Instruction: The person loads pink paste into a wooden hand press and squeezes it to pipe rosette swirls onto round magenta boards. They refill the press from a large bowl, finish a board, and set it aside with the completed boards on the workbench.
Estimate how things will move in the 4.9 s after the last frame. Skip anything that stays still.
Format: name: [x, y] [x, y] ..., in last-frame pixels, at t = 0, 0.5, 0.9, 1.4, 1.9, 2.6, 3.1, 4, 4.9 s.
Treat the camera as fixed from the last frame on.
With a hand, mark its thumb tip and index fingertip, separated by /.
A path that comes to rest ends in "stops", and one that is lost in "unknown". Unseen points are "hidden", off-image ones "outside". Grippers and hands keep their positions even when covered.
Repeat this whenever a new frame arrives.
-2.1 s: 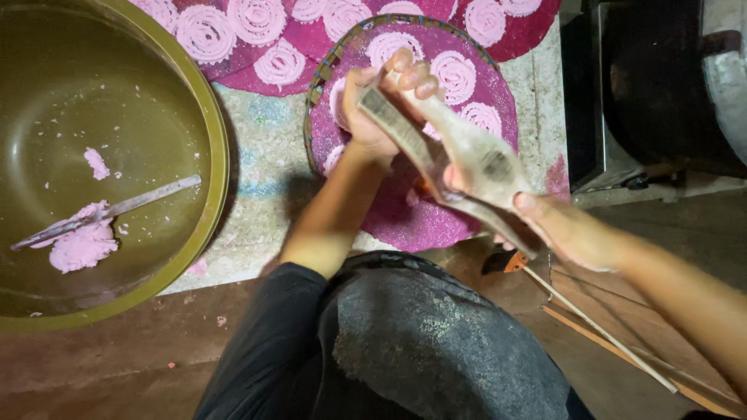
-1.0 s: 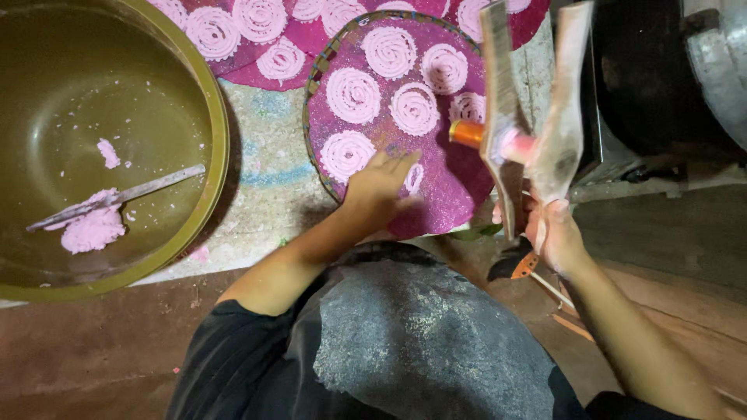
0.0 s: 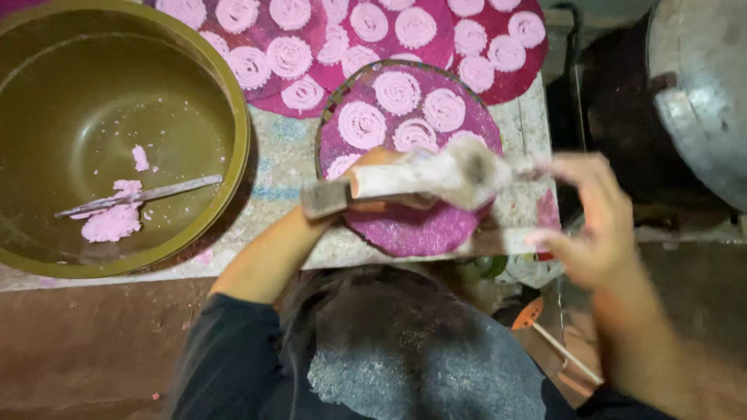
wooden hand press: [438, 177] [428, 184] [408, 137] [387, 117] [384, 113] [363, 118] [389, 118] [430, 183] [533, 177]
left hand: [428, 197]/[435, 164] [305, 87]/[392, 62] [318, 66]/[336, 58] [303, 38]/[318, 48] [295, 29]/[316, 40] [271, 30]/[290, 42] [298, 26]/[324, 38] [323, 43]/[386, 55] [122, 181]/[118, 160]
right hand: [535, 248]/[535, 183] [491, 208]/[448, 224] [468, 165]/[446, 187] [437, 149]/[432, 183] [436, 146]/[436, 179] [407, 152]/[408, 180] [442, 153]/[442, 185] [497, 234]/[459, 246] [566, 231]/[508, 186]

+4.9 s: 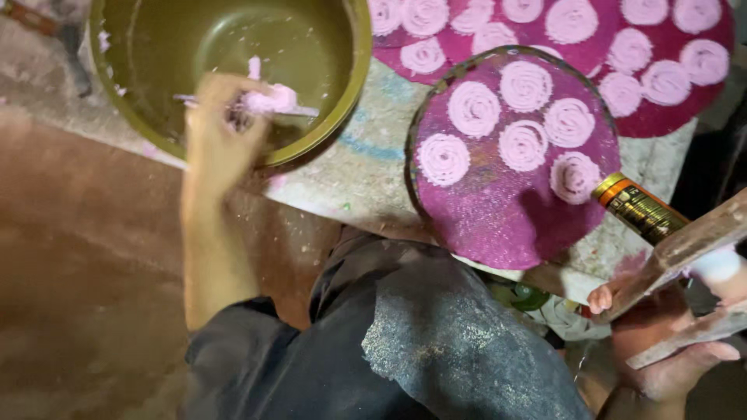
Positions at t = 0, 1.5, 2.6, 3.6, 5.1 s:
wooden hand press: [700, 271] [562, 172] [578, 188] [623, 194] [672, 277]
left hand: [265, 114]/[270, 93] [472, 42]/[519, 80] [499, 57]/[535, 91] [566, 54]/[592, 94] [654, 311]/[708, 285]
right hand: [734, 356]/[649, 263] [609, 225]/[588, 266] [630, 239]/[611, 291] [660, 257]/[637, 292] [673, 366]/[654, 329]

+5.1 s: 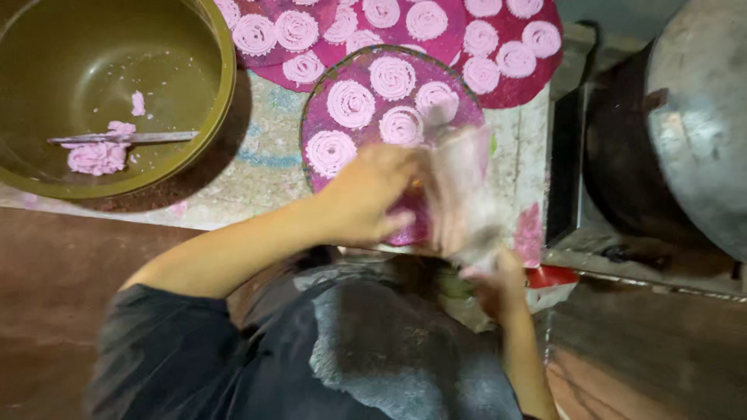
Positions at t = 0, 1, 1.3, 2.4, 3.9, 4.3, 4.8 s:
wooden hand press: [461, 198] outside outside outside outside outside outside
flat wooden spatula stick: [126, 138] [126, 138] [120, 136] [98, 129] [74, 120] outside outside
left hand: [408, 215]/[430, 183] outside outside outside outside outside outside
right hand: [468, 267]/[467, 247] outside outside [10, 116]/[15, 109] outside outside outside

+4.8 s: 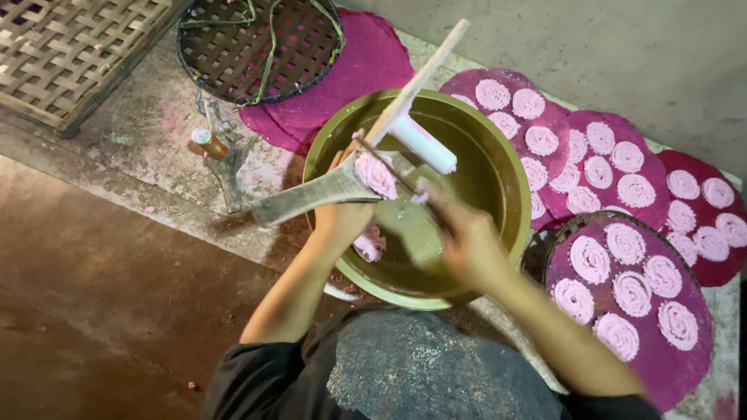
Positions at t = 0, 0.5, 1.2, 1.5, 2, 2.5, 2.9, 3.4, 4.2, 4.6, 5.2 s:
wooden hand press: [373, 166] [379, 150] [395, 190] [402, 190] [369, 169] [364, 147] [347, 125] [435, 193] [693, 391] outside outside
flat wooden spatula stick: [409, 184] [424, 202] [450, 210] [492, 187] [474, 192] [441, 195] [409, 204] [431, 227] stops
left hand: [374, 181]/[364, 145] [377, 162]/[339, 108] [400, 214]/[399, 195] [409, 217]/[407, 168] [381, 188]/[372, 154] [383, 169]/[338, 109] [352, 145]/[305, 92] [408, 242]/[421, 228] [646, 417]/[658, 389] [680, 375]/[700, 322] [548, 261]/[545, 230]
right hand: [437, 223]/[419, 188] [433, 224]/[428, 202] [474, 218]/[466, 209] [505, 198]/[492, 184] [485, 207]/[478, 187] [441, 212]/[430, 196] [418, 219]/[411, 196] [514, 199]/[478, 137] outside outside outside

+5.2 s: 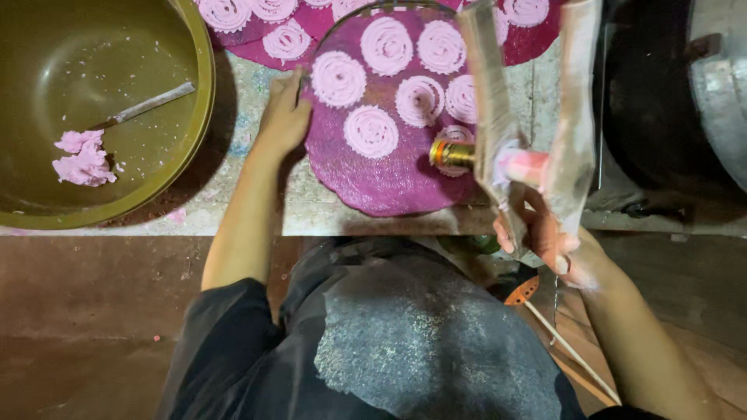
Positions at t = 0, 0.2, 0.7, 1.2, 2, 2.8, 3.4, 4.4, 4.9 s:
wooden hand press: [525, 166] [474, 183] [548, 165] [468, 159] [558, 138] [442, 173] [433, 151] [424, 142] [410, 122]
round magenta board with woven rim: [403, 111] [406, 106] [411, 107] [397, 99] [423, 100] [427, 107] stops
left hand: [309, 98]/[298, 61] [348, 67]/[400, 44] [332, 123]/[321, 93] [323, 64]/[292, 20] [345, 86]/[344, 66] [310, 64]/[396, 20] [325, 47]/[341, 55] [295, 27]/[325, 38] outside/[304, 22]
right hand: [569, 240]/[503, 196] [548, 227]/[471, 218] [608, 233]/[503, 199] [544, 201]/[458, 192] [624, 193]/[510, 183] [519, 197]/[455, 189] [497, 175]/[484, 216] [487, 171]/[477, 218] [466, 155]/[461, 195]

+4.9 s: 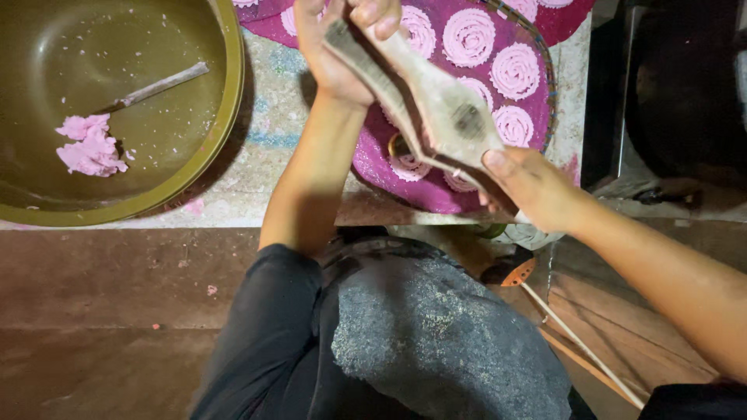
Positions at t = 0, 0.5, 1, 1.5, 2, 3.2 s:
wooden hand press: [441, 123] [482, 121] [501, 121] [565, 158] [634, 167] [416, 72]
left hand: outside/[339, 17] outside/[420, 2] [431, 142]/[441, 121] [397, 138]/[403, 133] [357, 128]/[370, 100] outside
right hand: [494, 157]/[483, 193] [536, 154]/[516, 182] [540, 161]/[515, 170] [599, 224]/[542, 178] [644, 236]/[596, 175] [408, 150]/[380, 106]

